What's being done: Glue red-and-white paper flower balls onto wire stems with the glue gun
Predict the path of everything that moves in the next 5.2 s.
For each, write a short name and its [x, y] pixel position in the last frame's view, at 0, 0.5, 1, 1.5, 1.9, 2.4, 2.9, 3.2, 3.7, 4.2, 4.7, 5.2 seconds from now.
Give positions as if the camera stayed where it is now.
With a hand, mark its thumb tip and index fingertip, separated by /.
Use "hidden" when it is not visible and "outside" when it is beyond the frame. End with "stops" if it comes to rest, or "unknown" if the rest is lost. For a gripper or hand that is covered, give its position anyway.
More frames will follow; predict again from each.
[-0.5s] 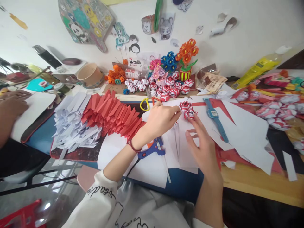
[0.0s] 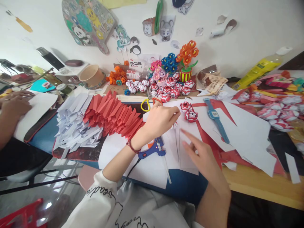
right hand: [183, 142]/[180, 130] [176, 175]/[163, 160] [182, 171]/[171, 147] [190, 142]/[186, 123] [191, 153]/[180, 135] [184, 142]/[185, 120] [182, 137]/[181, 120] [175, 166]/[164, 163] [196, 171]/[177, 148] [182, 145]/[184, 123] [186, 139]/[186, 124] [183, 152]/[180, 138]

